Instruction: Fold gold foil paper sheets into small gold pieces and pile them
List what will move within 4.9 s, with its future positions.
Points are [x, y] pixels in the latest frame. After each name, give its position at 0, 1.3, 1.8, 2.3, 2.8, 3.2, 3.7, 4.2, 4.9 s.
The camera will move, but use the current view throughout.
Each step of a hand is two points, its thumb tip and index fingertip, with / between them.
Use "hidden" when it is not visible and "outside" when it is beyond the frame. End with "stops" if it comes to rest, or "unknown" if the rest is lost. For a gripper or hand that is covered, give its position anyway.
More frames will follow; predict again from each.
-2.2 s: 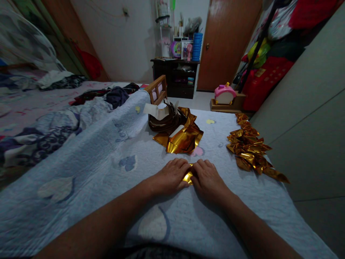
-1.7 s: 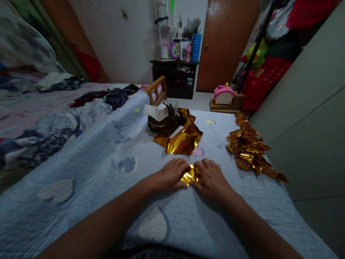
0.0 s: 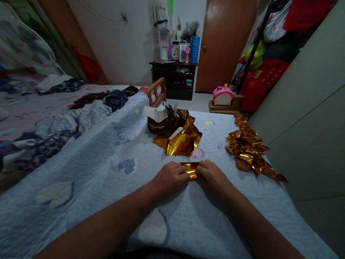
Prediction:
left hand: [189, 178]/[190, 177] [183, 172]/[183, 174] [183, 172]/[183, 174] [182, 172]/[184, 173] [188, 179]/[187, 179] [183, 183]/[184, 184] [183, 184]/[183, 184] [180, 184]/[182, 185] [186, 178]/[185, 178]
right hand: [194, 175]/[195, 178] [198, 171]/[198, 175] [198, 171]/[198, 175] [199, 172]/[199, 174] [194, 171]/[192, 174] [192, 171]/[193, 172] [192, 172]/[192, 165] [202, 173]/[198, 157] [195, 176]/[193, 175]

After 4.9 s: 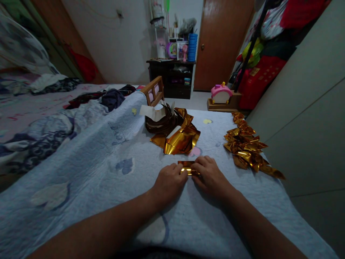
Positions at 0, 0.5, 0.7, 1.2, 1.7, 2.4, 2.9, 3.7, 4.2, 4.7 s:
small gold foil sheet with white backing: [188, 168] [188, 166] [188, 168] [192, 171] [190, 164] [190, 159] [193, 166] [186, 161] [186, 166] [188, 168]
left hand: [184, 177]/[184, 177] [186, 171]/[187, 173] [189, 172]/[189, 173] [187, 169]/[188, 172] [181, 161]/[183, 164] [182, 163]/[186, 163] [186, 170]/[191, 169] [185, 157]/[187, 155] [185, 159]/[186, 157] [185, 161]/[175, 151]
right hand: [194, 174]/[192, 174] [192, 170]/[191, 173] [190, 171]/[189, 174] [199, 166]/[200, 170] [210, 156]/[209, 160] [199, 165]/[195, 163] [199, 164]/[202, 166] [202, 164]/[200, 165] [197, 172]/[190, 165] [193, 177]/[189, 170]

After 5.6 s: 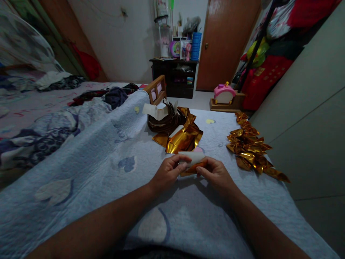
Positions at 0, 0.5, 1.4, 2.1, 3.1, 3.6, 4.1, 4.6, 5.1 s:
left hand: [189, 163]/[191, 162] [191, 169]/[189, 157] [191, 166]/[184, 155] [190, 163]/[192, 164] [186, 158]/[184, 164] [189, 159]/[190, 158] [191, 160]/[191, 161] [191, 161]/[192, 161] [193, 162]/[195, 163]
right hand: [195, 169]/[196, 168] [194, 167]/[199, 167] [195, 164]/[191, 160] [194, 165]/[192, 162] [195, 166]/[192, 161] [197, 167]/[194, 159] [198, 168]/[192, 160] [198, 169]/[194, 164] [196, 172]/[194, 168]

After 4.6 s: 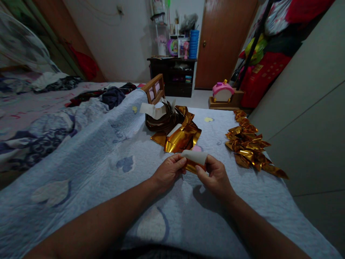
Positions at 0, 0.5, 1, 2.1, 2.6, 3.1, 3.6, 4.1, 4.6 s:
small gold foil sheet with white backing: [194, 161] [194, 163] [194, 160] [191, 164] [190, 164] [193, 166] [189, 168] [187, 167] [186, 167]
right hand: [196, 167]/[192, 162] [194, 170]/[192, 167] [194, 168]/[192, 158] [197, 167]/[197, 164] [196, 167]/[199, 157] [199, 167]/[201, 158] [196, 168]/[191, 173] [191, 168]/[190, 170] [187, 169]/[190, 169]

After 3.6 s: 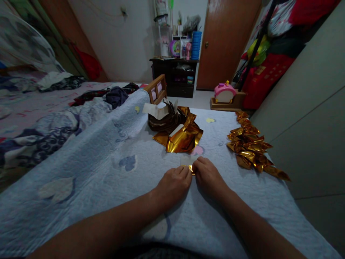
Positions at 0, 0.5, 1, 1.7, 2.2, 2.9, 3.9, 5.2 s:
left hand: [187, 178]/[190, 176] [185, 181]/[191, 176] [182, 183]/[189, 178] [178, 181]/[186, 178] [176, 184]/[183, 178] [192, 179]/[189, 174] [186, 166]/[188, 167] [183, 163]/[188, 164]
right hand: [197, 169]/[193, 173] [192, 168]/[192, 170] [188, 169]/[191, 169] [201, 171]/[199, 160] [206, 171]/[202, 160] [204, 162]/[201, 155] [202, 167]/[200, 167] [200, 167]/[197, 171]

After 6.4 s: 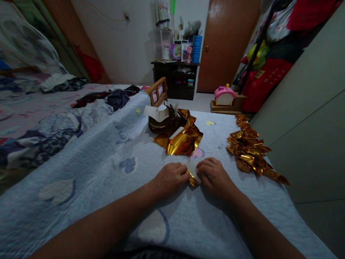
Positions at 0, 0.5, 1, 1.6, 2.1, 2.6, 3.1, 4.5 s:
right hand: [203, 175]/[196, 176] [195, 186]/[192, 186] [193, 181]/[193, 184] [195, 178]/[195, 182] [195, 178]/[196, 182] [195, 177]/[196, 181] [195, 176]/[196, 181] [194, 177]/[192, 179]

